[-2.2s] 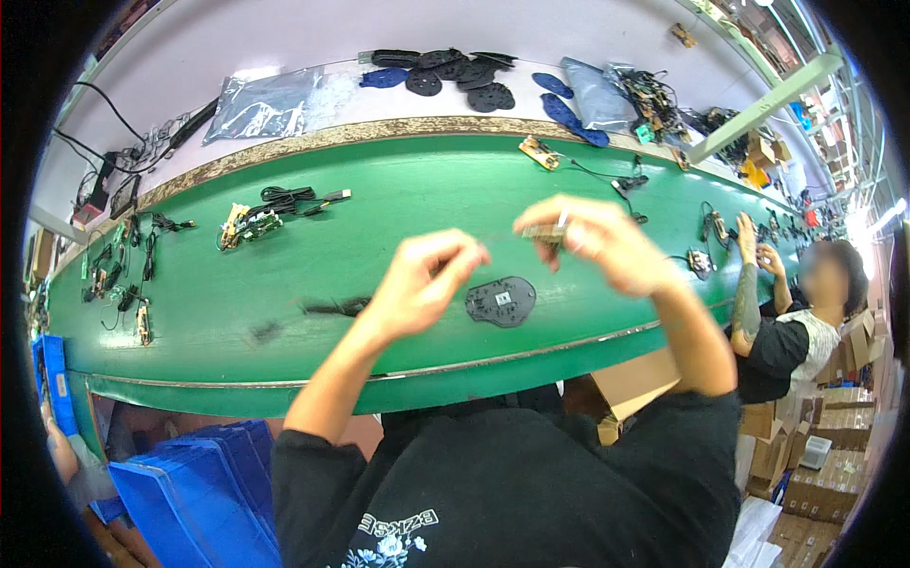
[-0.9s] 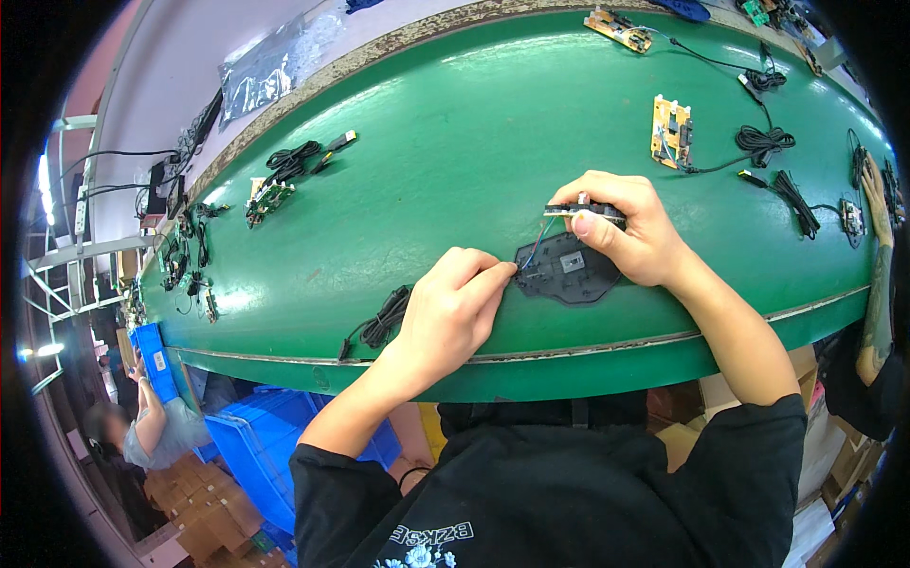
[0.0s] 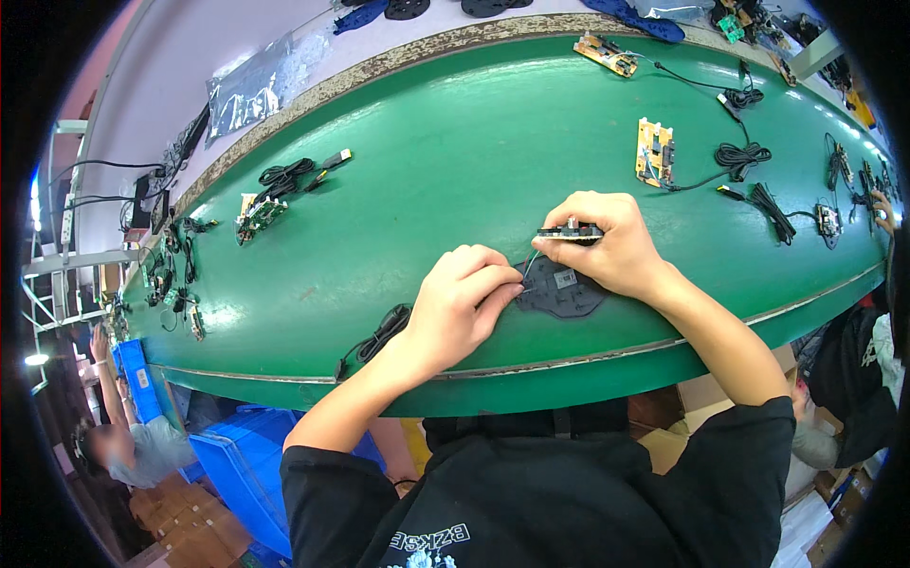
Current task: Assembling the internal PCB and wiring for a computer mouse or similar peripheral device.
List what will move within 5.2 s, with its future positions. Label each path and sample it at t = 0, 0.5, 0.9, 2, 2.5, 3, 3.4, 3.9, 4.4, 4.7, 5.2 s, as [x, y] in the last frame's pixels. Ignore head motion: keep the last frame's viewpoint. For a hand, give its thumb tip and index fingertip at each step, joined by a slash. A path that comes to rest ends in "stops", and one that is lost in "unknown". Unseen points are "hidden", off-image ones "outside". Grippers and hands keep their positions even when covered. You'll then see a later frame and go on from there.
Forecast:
black mouse base plate: [562, 285] [562, 285] [562, 285] [567, 286] [574, 286] [574, 287] [577, 285] [586, 285] [584, 287] [590, 290] [594, 282]
orange circuit board with USB cable: [570, 233] [550, 226] [520, 233] [546, 271] [558, 272] [562, 269] [564, 268] [570, 274] [573, 277] [582, 284] [583, 274]
left hand: [513, 290]/[516, 277] [512, 293]/[528, 276] [514, 293]/[528, 270] [527, 309]/[538, 266] [535, 313]/[534, 273] [530, 319]/[535, 277] [531, 316]/[536, 271] [536, 316]/[539, 273] [542, 305]/[546, 266] [540, 308]/[544, 269] [543, 313]/[552, 265]
right hand: [539, 246]/[548, 231] [549, 244]/[553, 223] [526, 249]/[524, 225] [569, 312]/[556, 287] [593, 296]/[577, 261] [587, 281]/[590, 266] [587, 278]/[593, 263] [595, 291]/[585, 267] [590, 276]/[594, 258] [605, 287]/[602, 264] [612, 290]/[595, 259]

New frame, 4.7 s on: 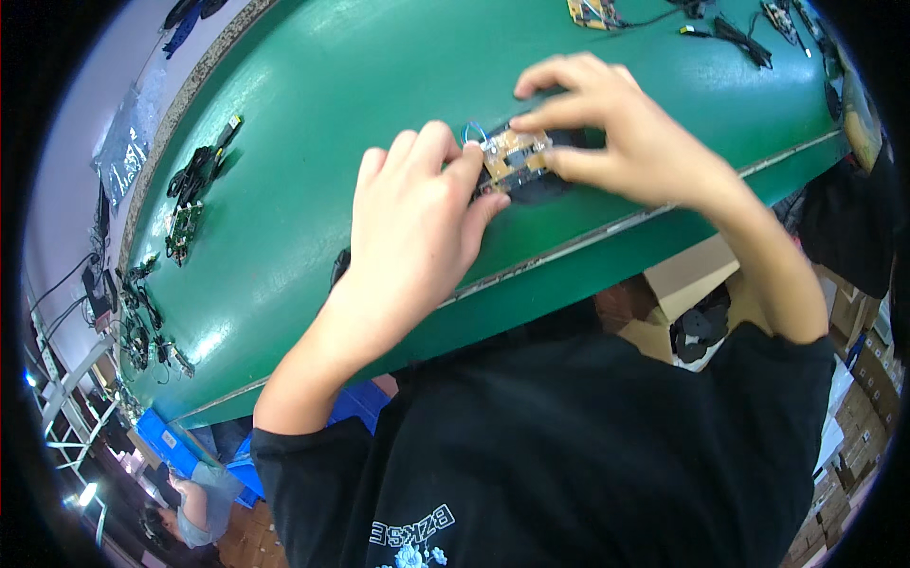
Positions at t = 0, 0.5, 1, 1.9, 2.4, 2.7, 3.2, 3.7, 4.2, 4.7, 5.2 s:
black mouse base plate: [533, 162] [535, 151] [537, 166] [564, 159] [568, 160] [537, 164] [758, 154] stops
orange circuit board with USB cable: [516, 158] [514, 144] [514, 167] [543, 155] [551, 154] [519, 164] [758, 141] stops
black mouse base plate: outside outside outside outside outside outside outside [322, 213] [333, 266] [357, 258] [314, 204]
orange circuit board with USB cable: [185, 230] [185, 230] [185, 230] [185, 230] [185, 230] [185, 230] [190, 196] [212, 185] stops
left hand: [485, 200]/[475, 154] [492, 205]/[482, 147] [507, 194]/[486, 145] [524, 194]/[513, 143] [534, 191]/[524, 145] [528, 202]/[503, 121] [279, 134]/[255, 118] [372, 219]/[348, 158] [367, 300]/[339, 248] [375, 281]/[352, 231] [337, 225]/[305, 176]
right hand: [555, 154]/[544, 129] [565, 156]/[532, 126] [549, 144]/[544, 125] [587, 156]/[560, 123] [575, 147]/[572, 126] [558, 189]/[537, 120] outside [251, 106]/[210, 121] [176, 85]/[185, 78] [184, 58]/[187, 52] [452, 213]/[452, 197]

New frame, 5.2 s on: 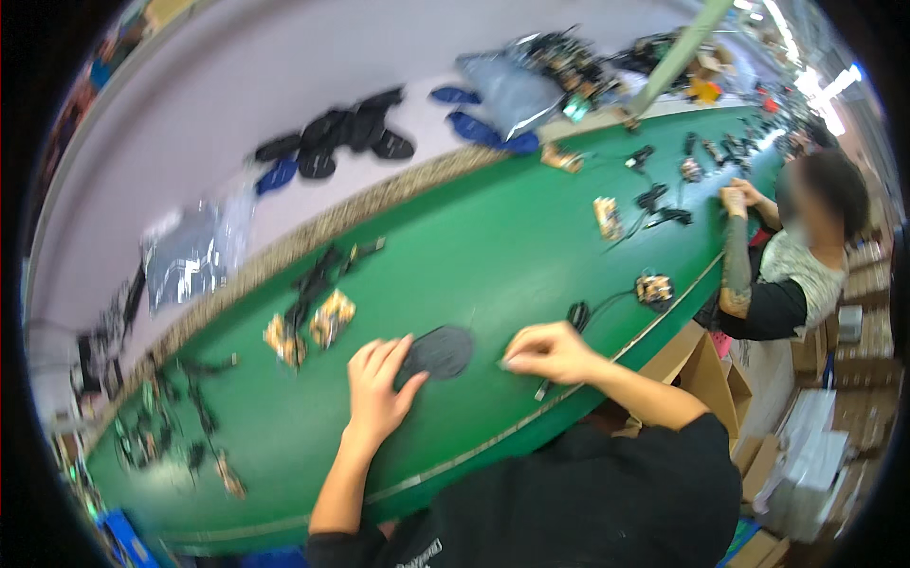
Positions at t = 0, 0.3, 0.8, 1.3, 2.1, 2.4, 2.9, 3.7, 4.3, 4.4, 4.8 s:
black mouse base plate: [435, 354] [476, 352] [481, 355] [499, 347] stops
orange circuit board with USB cable: [607, 217] [607, 217] [607, 217] [607, 208] [531, 407] [527, 402] [499, 335] [498, 325] [495, 319] [495, 322] [476, 325]
orange circuit board with USB cable: [333, 317] [333, 317] [333, 317] [317, 299] [326, 296] stops
small clear plastic lens: [503, 364] [498, 335] [489, 349] [500, 342] stops
left hand: [423, 377]/[408, 338] [464, 368]/[443, 317] [475, 375]/[460, 329] [367, 318]/[349, 287] [486, 424]/[483, 410] [504, 413]/[505, 400] [453, 357]/[449, 349] [456, 393]/[459, 359] [464, 349]/[463, 337] [467, 353]/[468, 340] [466, 358]/[473, 339]
right hand: [511, 363]/[507, 355] [512, 332]/[511, 325] [496, 349]/[496, 341] [594, 205]/[612, 181] [543, 379]/[543, 368] [532, 403]/[523, 366] [491, 365]/[463, 321] [478, 349]/[468, 317] [482, 321]/[478, 305] [489, 320]/[485, 311] [477, 320]/[464, 313]

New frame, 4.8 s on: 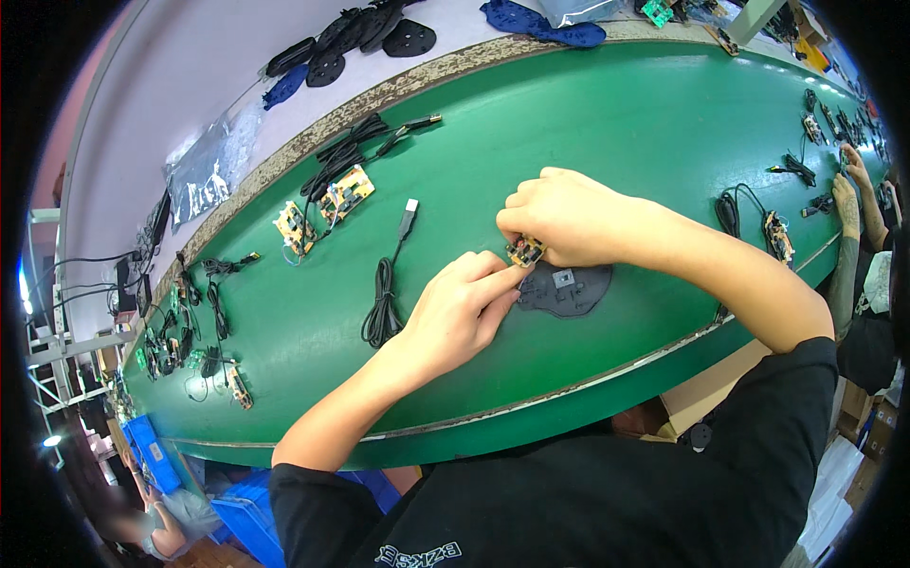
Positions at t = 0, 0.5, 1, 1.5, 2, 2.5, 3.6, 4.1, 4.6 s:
black mouse base plate: [563, 284] [563, 284] [570, 288] [581, 275] [581, 278] [580, 271] hidden hidden [684, 232]
orange circuit board with USB cable: [526, 250] [565, 253] [551, 282] [562, 281] [569, 269] [569, 264] hidden hidden [678, 229]
black mouse base plate: [408, 38] [408, 38] [408, 38] [408, 38] [408, 38] [408, 38] [373, 42] [392, 305] [388, 308]
left hand: [512, 292]/[526, 269] [516, 287]/[530, 267] [517, 292]/[538, 263] [544, 324]/[541, 270] [542, 308]/[538, 276] [550, 293]/[542, 258] [315, 248]/[298, 226] [430, 325]/[425, 282] [413, 325]/[408, 284]
right hand: [538, 246]/[521, 232] [569, 284]/[557, 249] [564, 317]/[566, 291] [574, 322]/[569, 297] [595, 290]/[580, 258] [587, 261]/[582, 239] [431, 73]/[445, 17] [272, 158]/[256, 150] [389, 123]/[388, 118]

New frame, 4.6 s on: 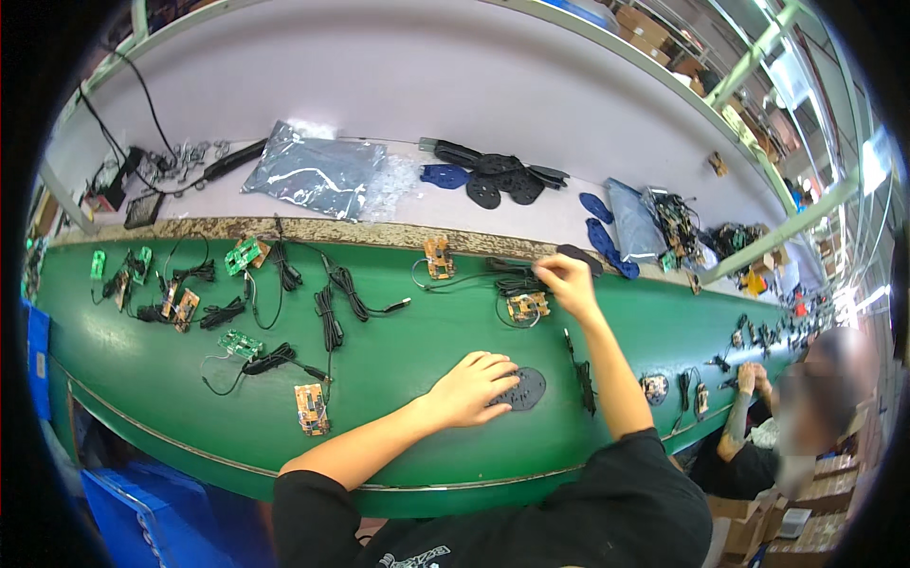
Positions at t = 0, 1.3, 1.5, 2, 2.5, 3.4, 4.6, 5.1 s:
orange circuit board with USB cable: [528, 305] [528, 305] [532, 305] [497, 316] hidden hidden [545, 317] [709, 157]
black mouse base plate: [516, 389] [510, 402] [587, 395] stops
small clear plastic lens: [536, 268] [522, 397] [510, 399] stops
left hand: [506, 407]/[517, 378] [514, 385]/[521, 345] [510, 316]/[524, 277] [480, 326]/[488, 293] [484, 336]/[479, 297] [501, 339]/[492, 294] [528, 330]/[532, 294] [706, 171]/[697, 129]
right hand: [537, 268]/[535, 263] [532, 403]/[534, 384] [551, 424]/[555, 406] [615, 445]/[619, 437] [647, 443]/[645, 439] [642, 452]/[638, 446] [665, 394]/[664, 392] [679, 386]/[682, 383]

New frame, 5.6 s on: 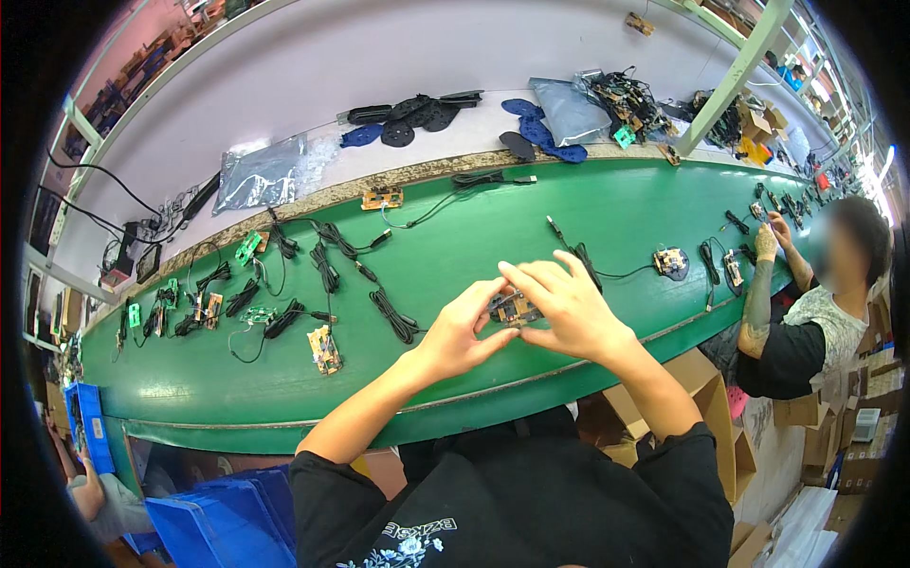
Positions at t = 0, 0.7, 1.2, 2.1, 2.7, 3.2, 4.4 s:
orange circuit board with USB cable: [515, 307] [525, 265] [513, 276] [521, 285] [518, 275] [560, 284] [566, 280]
left hand: [512, 335]/[510, 271] [477, 308]/[474, 299] [476, 318]/[478, 309] [473, 329]/[485, 311] [482, 316]/[485, 307] [507, 307]/[509, 299] [515, 313]/[523, 304]
right hand: [525, 327]/[507, 261] [514, 279]/[502, 263] [502, 286]/[497, 272] [507, 294]/[506, 276] [508, 292]/[505, 273] [553, 304]/[546, 284] [548, 293]/[548, 279]

